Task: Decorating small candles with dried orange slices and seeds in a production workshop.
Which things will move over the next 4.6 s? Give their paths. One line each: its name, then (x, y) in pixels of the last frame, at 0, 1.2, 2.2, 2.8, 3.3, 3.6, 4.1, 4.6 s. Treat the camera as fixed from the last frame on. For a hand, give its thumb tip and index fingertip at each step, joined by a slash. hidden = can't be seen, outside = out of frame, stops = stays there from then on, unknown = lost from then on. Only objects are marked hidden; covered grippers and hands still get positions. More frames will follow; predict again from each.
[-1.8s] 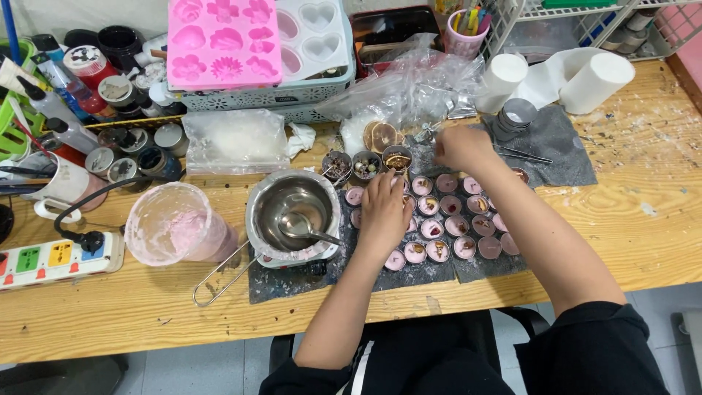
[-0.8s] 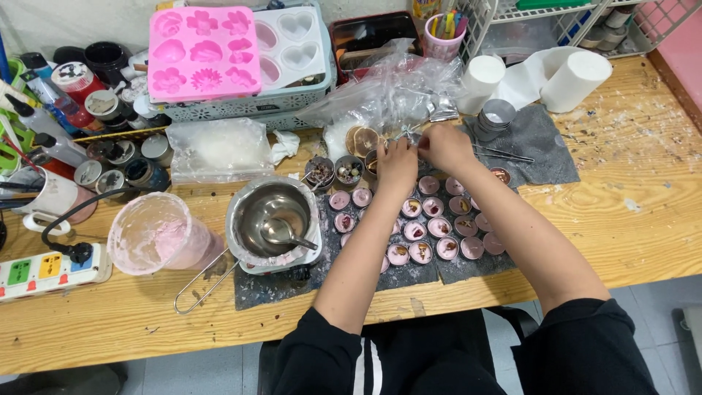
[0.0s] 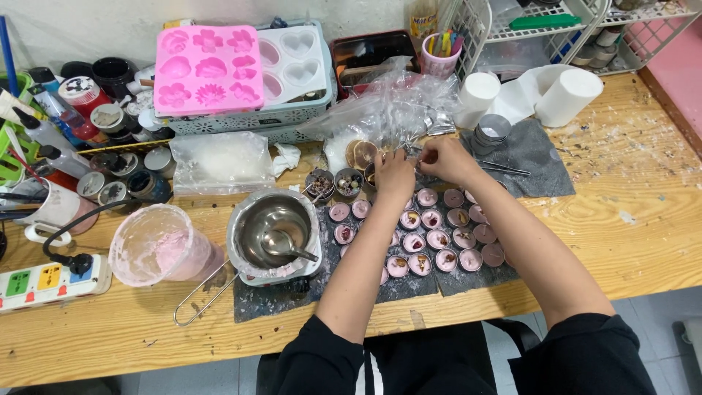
short white candle wick: hidden hidden (427, 144) (450, 194) (471, 222) (481, 231) (508, 239) (511, 264)
left hand: (409, 167)/(414, 161) (414, 162)/(409, 161) (411, 169)/(409, 163) (449, 203)/(448, 191) (467, 234)/(468, 218) (481, 242)/(480, 229) (490, 254)/(489, 231) (487, 274)/(497, 259)
right hand: (422, 167)/(425, 160) (424, 157)/(429, 157) (432, 147)/(437, 144) (456, 196)/(457, 190) (480, 229)/(479, 223) (486, 239)/(488, 231) (511, 248)/(512, 239) (517, 272)/(516, 264)

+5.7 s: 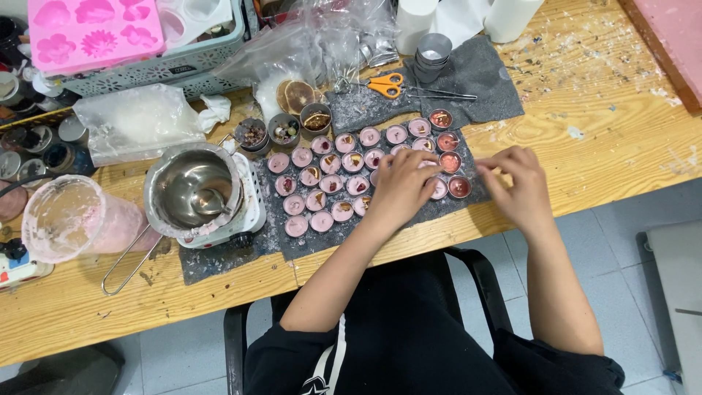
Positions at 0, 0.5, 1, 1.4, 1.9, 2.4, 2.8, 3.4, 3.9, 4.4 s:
short white candle wick: (474, 162) (454, 143) stops
left hand: (435, 185)/(440, 170) (430, 161)/(431, 146) (429, 160)/(430, 145) (429, 159)/(430, 146) (430, 159)/(430, 146) (429, 161)/(428, 145) (430, 159)/(430, 142) stops
right hand: (477, 174)/(478, 165) (462, 147)/(464, 140) (460, 149)/(462, 141) (463, 145)/(464, 139) (461, 148)/(465, 139) (465, 150)/(471, 141) (469, 142)/(470, 136) (470, 134)/(470, 125) (473, 142)/(476, 134) (468, 146)/(469, 140)

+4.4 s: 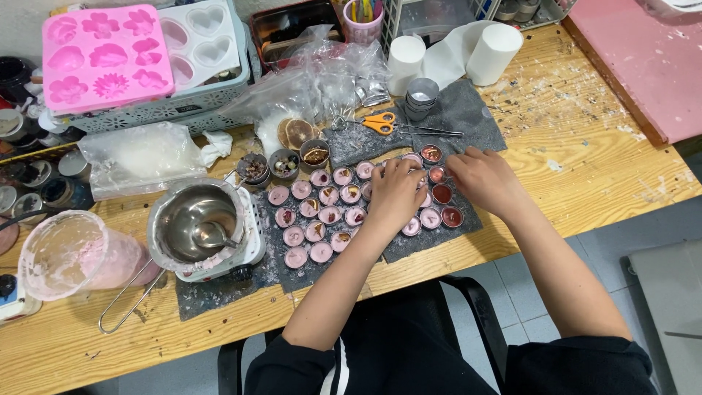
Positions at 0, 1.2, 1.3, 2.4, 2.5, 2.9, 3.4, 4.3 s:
left hand: (426, 189)/(423, 175) (418, 182)/(419, 168) (419, 182)/(420, 169) (424, 182)/(425, 170) (424, 182)/(425, 170) (423, 183)/(423, 170) (420, 182)/(420, 170) (348, 161)/(349, 159)
right hand: (455, 178)/(456, 172) (436, 175)/(436, 165) (439, 176)/(441, 163) (439, 168)/(444, 154) (440, 167)/(444, 153) (441, 166)/(444, 154) (445, 167)/(449, 154) (360, 149)/(363, 143)

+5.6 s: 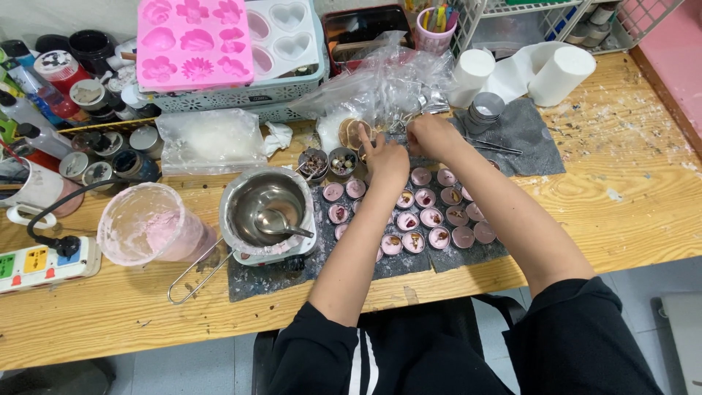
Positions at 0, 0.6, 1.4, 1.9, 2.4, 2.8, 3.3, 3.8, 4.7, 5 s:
short white candle wick: hidden (432, 145) (464, 188) (479, 197) (495, 203) (501, 199) (497, 207) (495, 207) (496, 205) (497, 211)
left hand: (396, 158)/(394, 158) (437, 146)/(426, 127) (452, 193)/(458, 181) (473, 207)/(475, 193) (491, 212)/(488, 203) (488, 219)/(496, 192) (478, 218)/(487, 206) (482, 216)/(487, 204) (477, 213)/(482, 200) (476, 215)/(479, 202)
right hand: (417, 148)/(416, 141) (439, 147)/(441, 138) (471, 193)/(472, 185) (485, 203)/(489, 195) (502, 209)/(504, 200) (511, 213)/(514, 204) (503, 215)/(504, 207) (499, 215)/(500, 206) (500, 211)/(500, 200) (507, 211)/(508, 201)

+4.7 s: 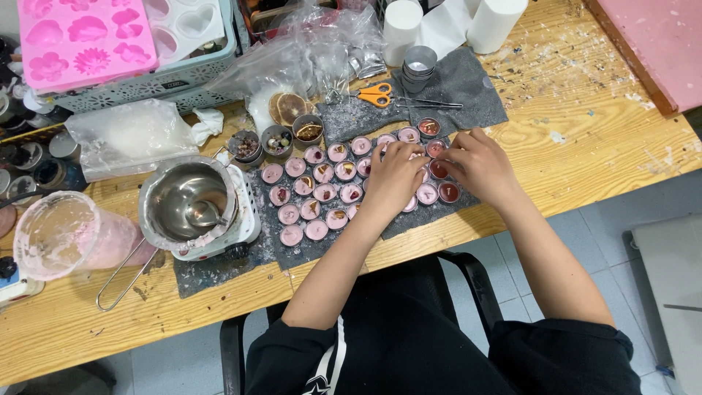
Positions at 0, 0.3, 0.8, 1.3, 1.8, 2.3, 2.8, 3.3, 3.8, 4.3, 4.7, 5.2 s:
orange-handled scissors: (371, 94) (371, 94) (371, 94) (371, 94) (371, 94) (371, 94) (371, 94) (362, 94) (405, 78) (366, 159) (341, 178) (339, 180)
cut dried orange slice: (308, 131) (308, 131) (308, 131) (308, 131) (310, 132) (320, 123) (322, 139) (324, 142) (322, 136) (316, 135) (319, 141) (316, 141)
left hand: (422, 174)/(426, 161) (420, 176)/(423, 163) (431, 201)/(432, 189) (393, 181)/(386, 164) (323, 160)/(299, 129) (320, 143)/(294, 125) (324, 147)/(320, 142) (322, 148)/(323, 146) (322, 142)/(325, 147) (316, 143)/(319, 146) (320, 147)/(322, 149) (315, 145)/(330, 141)
right hand: (443, 169)/(442, 158) (450, 169)/(450, 158) (454, 171)/(444, 158) (430, 164)/(422, 153) (327, 142)/(319, 129) (331, 118)/(332, 116) (451, 103)/(450, 98) (383, 97)/(387, 89) (431, 102)/(444, 84) (388, 183)/(375, 194) (346, 203)/(346, 202) (344, 201)/(346, 201)

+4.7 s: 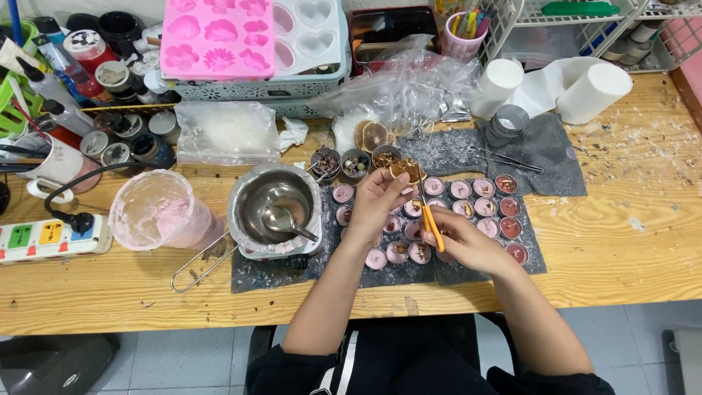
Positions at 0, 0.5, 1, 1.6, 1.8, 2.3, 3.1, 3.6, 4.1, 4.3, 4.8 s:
orange-handled scissors: (428, 215) (422, 215) (420, 213) (468, 206) (477, 136) (450, 135) stops
cut dried orange slice: (406, 172) (402, 172) (403, 170) (394, 161) (395, 161) (404, 168) (415, 180) (468, 212) hidden hidden hidden
small dried orange piece: hidden hidden hidden hidden hidden (420, 168) (520, 202) (525, 235) (531, 242) (526, 239) (526, 238)
left hand: (404, 177)/(404, 180) (400, 175)/(412, 173) (400, 173)/(417, 171) (389, 164)/(405, 157) (393, 163)/(410, 157) (402, 169)/(417, 160) (416, 181)/(428, 177) (485, 222)/(478, 218) (514, 240)/(518, 229) (512, 240)/(513, 234) (508, 241)/(511, 234)
right hand: (421, 238)/(416, 235) (417, 234)/(415, 234) (415, 232)/(410, 238) (467, 223)/(463, 226) (485, 151)/(493, 144) (435, 163)/(437, 152) (526, 205)/(527, 196) (530, 235)/(540, 229) (535, 245)/(553, 233) (530, 242)/(541, 229) (530, 240)/(540, 226)

